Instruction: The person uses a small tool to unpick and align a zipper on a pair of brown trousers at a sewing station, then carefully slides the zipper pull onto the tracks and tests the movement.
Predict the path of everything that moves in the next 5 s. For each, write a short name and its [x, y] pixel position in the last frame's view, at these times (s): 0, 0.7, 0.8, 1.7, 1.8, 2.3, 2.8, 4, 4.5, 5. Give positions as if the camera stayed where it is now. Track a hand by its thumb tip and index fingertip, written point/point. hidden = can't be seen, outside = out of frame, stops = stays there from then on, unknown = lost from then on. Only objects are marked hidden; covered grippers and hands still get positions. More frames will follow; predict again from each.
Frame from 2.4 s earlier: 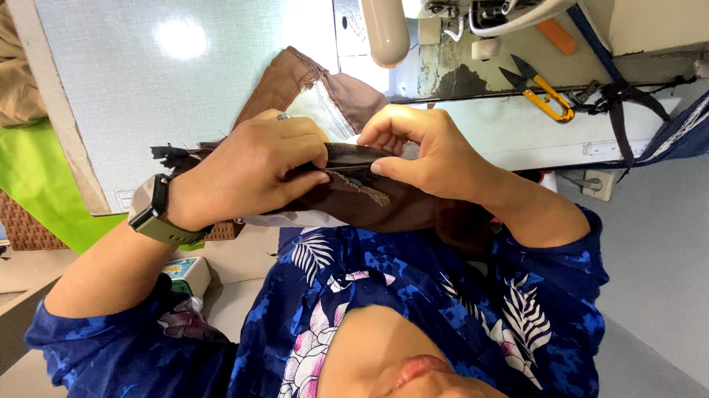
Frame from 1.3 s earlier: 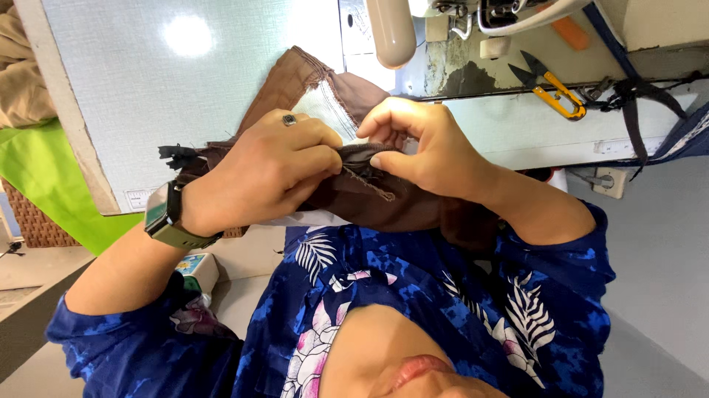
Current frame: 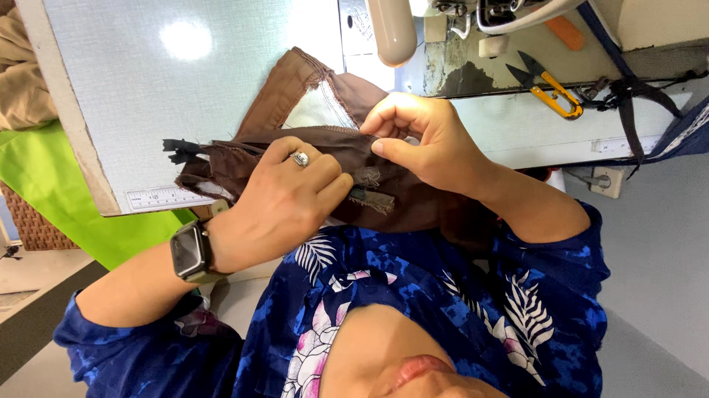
left hand: [328, 201]/[343, 182] [339, 191]/[339, 178] [336, 190]/[336, 177] [324, 195]/[321, 185] [323, 197]/[320, 187] [325, 195]/[322, 184] [327, 190]/[326, 174] [325, 187]/[314, 178] [324, 184]/[322, 172] [326, 182]/[323, 176]
right hand: [376, 147]/[368, 134] [395, 175]/[393, 147] [406, 182]/[413, 158] [411, 178]/[419, 174] [413, 180]/[417, 177] [387, 217]/[389, 191] [360, 204]/[358, 189] [361, 190]/[361, 185] [361, 192]/[363, 184] [361, 186]/[365, 178]

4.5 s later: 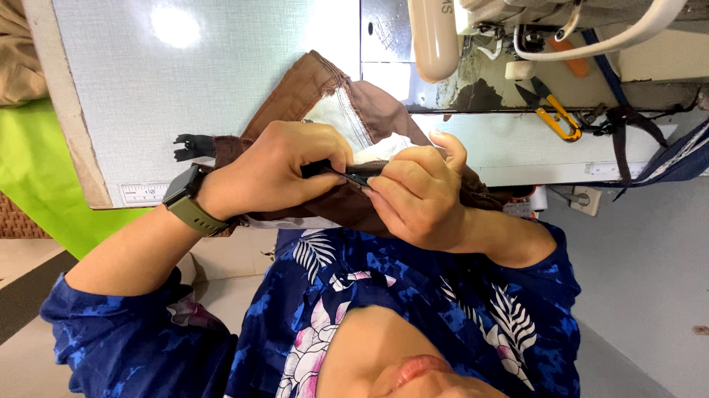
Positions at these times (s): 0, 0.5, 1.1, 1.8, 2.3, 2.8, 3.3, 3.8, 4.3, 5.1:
left hand: [336, 180]/[336, 168] [338, 179]/[339, 171] [342, 178]/[343, 166] [340, 174]/[343, 159] [347, 168]/[353, 145] [351, 166]/[344, 144] [349, 166]/[344, 148] [347, 169]/[345, 153] [348, 171]/[345, 153] [316, 152]/[320, 137]
right hand: [370, 191]/[375, 182] [372, 185]/[378, 177] [371, 173]/[376, 156] [376, 172]/[378, 165] [373, 168]/[379, 161] [391, 178]/[404, 162] [376, 199]/[376, 191] [374, 204]/[372, 197] [406, 170]/[407, 161] [376, 157]/[369, 122]

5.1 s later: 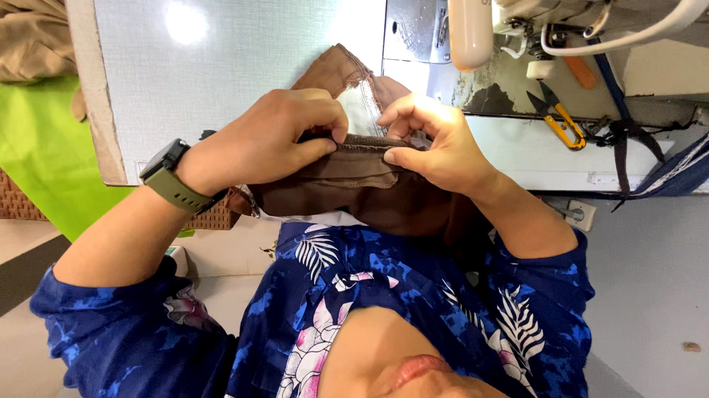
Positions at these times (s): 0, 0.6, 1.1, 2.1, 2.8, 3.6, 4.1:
left hand: [330, 149]/[336, 134] [338, 166]/[348, 148] [331, 167]/[325, 156] [309, 168]/[306, 155] [343, 166]/[339, 159] [344, 160]/[335, 152] [342, 158]/[335, 145]
right hand: [387, 157]/[383, 123] [400, 167]/[381, 164] [391, 160]/[386, 161] [400, 152]/[395, 152] stops

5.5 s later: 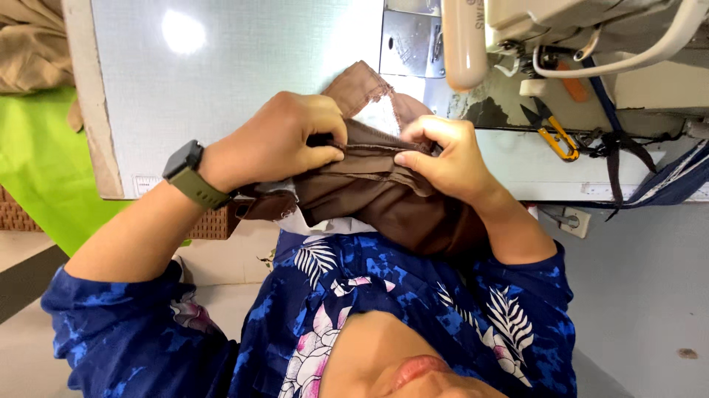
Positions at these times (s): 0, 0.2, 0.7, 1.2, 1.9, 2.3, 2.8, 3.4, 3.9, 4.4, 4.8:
left hand: [335, 154]/[334, 140] [334, 155]/[335, 144] [327, 158]/[331, 143] [328, 163]/[339, 151] [330, 162]/[333, 152] [336, 157]/[323, 147] [320, 160]/[327, 116] [323, 151]/[327, 136] [316, 153]/[310, 116] [313, 173]/[315, 164] [323, 188]/[336, 155]
right hand: [397, 157]/[404, 143] [395, 162]/[387, 148] [394, 161]/[389, 155] [395, 159]/[391, 152] [399, 160]/[394, 153] [396, 162]/[400, 155] [395, 155]/[401, 137] [391, 157]/[387, 143] [357, 148]/[360, 139] [362, 157]/[370, 150] [359, 162]/[369, 150]

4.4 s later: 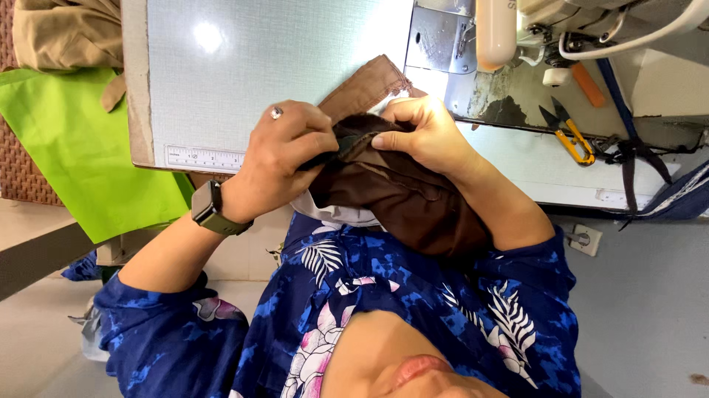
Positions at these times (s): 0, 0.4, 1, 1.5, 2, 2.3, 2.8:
left hand: [327, 154]/[331, 143] [337, 169]/[352, 136] [337, 156]/[340, 141] [341, 146]/[331, 138] [336, 141]/[333, 133] [335, 148]/[336, 133] [335, 150]/[336, 137]

